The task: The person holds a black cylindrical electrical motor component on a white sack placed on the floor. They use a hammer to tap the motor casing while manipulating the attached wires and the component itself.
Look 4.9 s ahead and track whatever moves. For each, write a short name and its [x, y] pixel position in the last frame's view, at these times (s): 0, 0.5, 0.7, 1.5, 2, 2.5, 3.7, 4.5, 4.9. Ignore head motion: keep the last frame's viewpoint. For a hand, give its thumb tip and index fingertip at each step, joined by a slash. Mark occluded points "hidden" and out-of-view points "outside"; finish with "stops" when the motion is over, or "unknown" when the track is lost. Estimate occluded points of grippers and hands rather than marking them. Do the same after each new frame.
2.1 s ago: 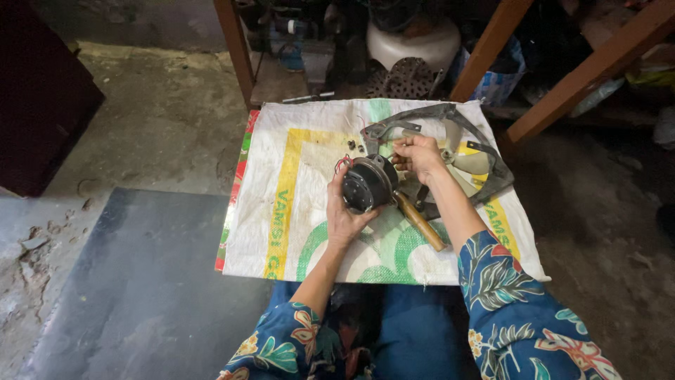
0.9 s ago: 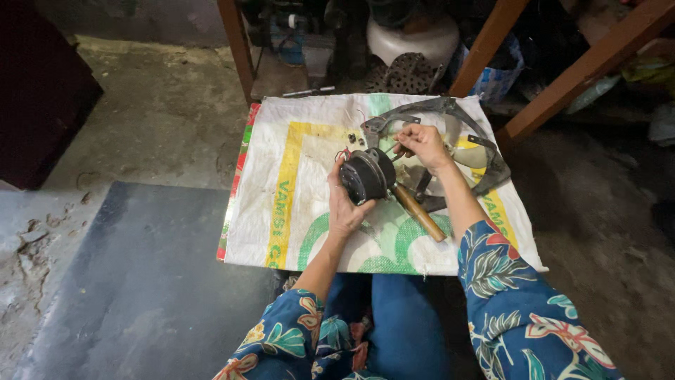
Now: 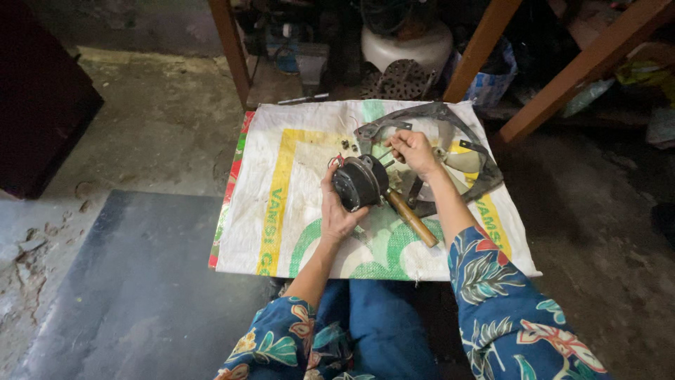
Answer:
right hand: [392, 139]/[387, 147] [389, 144]/[386, 142] [388, 140]/[385, 146] [391, 144]/[390, 140] [392, 143]/[390, 141] [389, 144]/[387, 146] [386, 147]/[386, 149] [387, 150]/[389, 154] [392, 156]/[395, 162]

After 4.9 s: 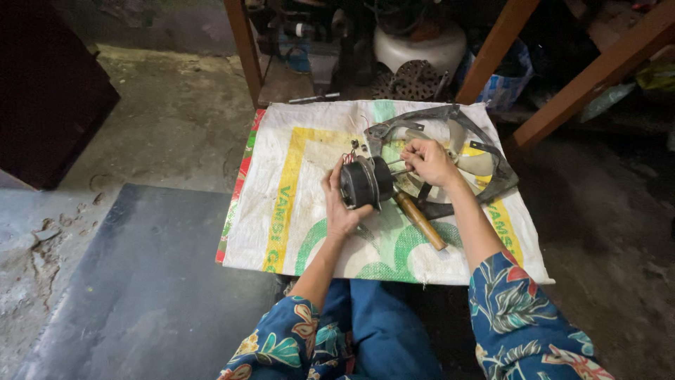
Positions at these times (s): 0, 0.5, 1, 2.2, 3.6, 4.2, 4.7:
thin metal rod: [395, 161] [394, 177] [384, 186] stops
left hand: [367, 208]/[339, 160] [348, 190]/[321, 166] [374, 200]/[337, 166] [374, 200]/[342, 167] stops
right hand: [404, 156]/[407, 161] [403, 177]/[408, 183] [389, 190]/[393, 189] [394, 190]/[391, 200] [385, 194]/[390, 192] [386, 190]/[389, 197] [382, 194]/[394, 195]

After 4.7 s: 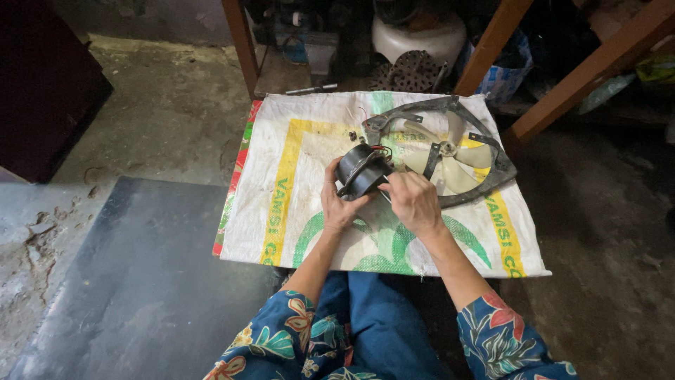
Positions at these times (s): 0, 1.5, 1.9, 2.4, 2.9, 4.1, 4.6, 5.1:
left hand: [373, 193]/[342, 158] [379, 191]/[336, 161] [383, 195]/[346, 152] [387, 188]/[344, 152] [383, 187]/[352, 153] [384, 188]/[351, 147] [384, 187]/[349, 148] [381, 185]/[344, 149]
right hand: [381, 184]/[393, 186] [404, 162]/[400, 169] [398, 156]/[397, 163] [396, 144]/[395, 150] [394, 141]/[394, 144] [394, 140]/[398, 142] [391, 137]/[394, 139] [392, 139]/[391, 140]

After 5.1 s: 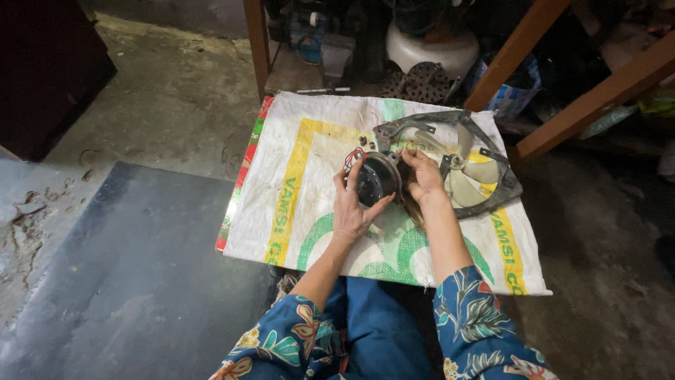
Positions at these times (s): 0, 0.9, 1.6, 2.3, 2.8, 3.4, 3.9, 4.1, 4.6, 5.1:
right hand: [404, 152]/[402, 153] [407, 148]/[400, 151] [403, 146]/[399, 149] [397, 149]/[400, 152] [403, 149]/[400, 152] [400, 149]/[399, 149] stops

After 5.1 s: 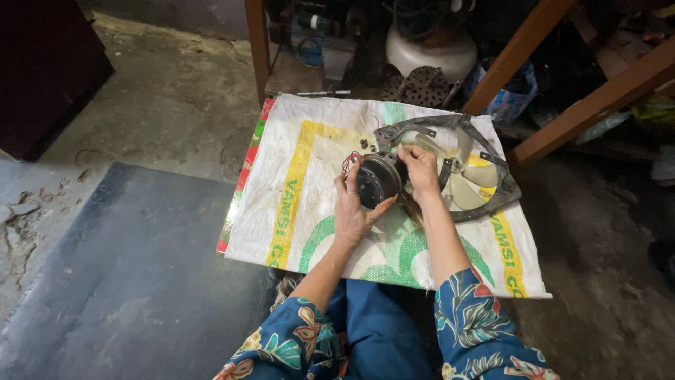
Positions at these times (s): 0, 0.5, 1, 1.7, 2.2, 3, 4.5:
hammer with wooden handle: [413, 215] [413, 215] [413, 215] [413, 215] [413, 215] [413, 215] [410, 195]
left hand: [394, 200]/[356, 161] [393, 204]/[353, 158] [389, 202]/[355, 159] [390, 203]/[356, 159] [389, 200]/[348, 159] [391, 205]/[353, 165] [386, 200]/[340, 166]
right hand: [399, 148]/[400, 152] [382, 187]/[387, 147] [387, 180]/[384, 152] [390, 181]/[386, 152] [390, 180]/[391, 153] [391, 193]/[397, 162] [394, 183]/[397, 171]

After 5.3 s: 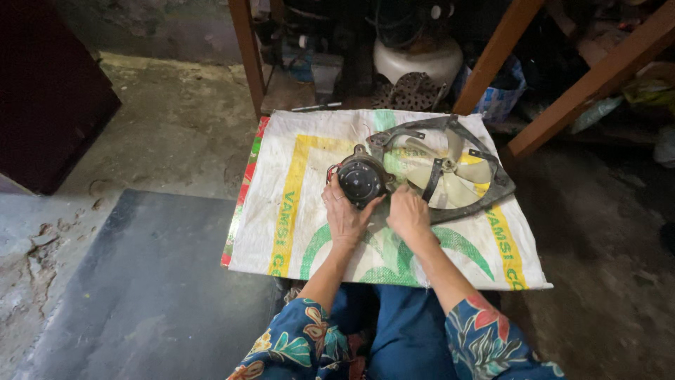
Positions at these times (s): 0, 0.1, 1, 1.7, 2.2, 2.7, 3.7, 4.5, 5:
hammer with wooden handle: [397, 194] [413, 210] [411, 183] [412, 184] [415, 185] [425, 187] [424, 198] [421, 227] [421, 227]
left hand: [381, 200]/[333, 174] [380, 200]/[330, 173] [380, 207]/[347, 170] stops
right hand: [396, 210]/[404, 194] [400, 207]/[408, 193] [388, 173]/[389, 155] [391, 182]/[391, 170] [397, 182]/[395, 169] [409, 178]/[411, 167] [411, 187]/[415, 176] [386, 183]/[400, 167] [368, 195]/[394, 169]

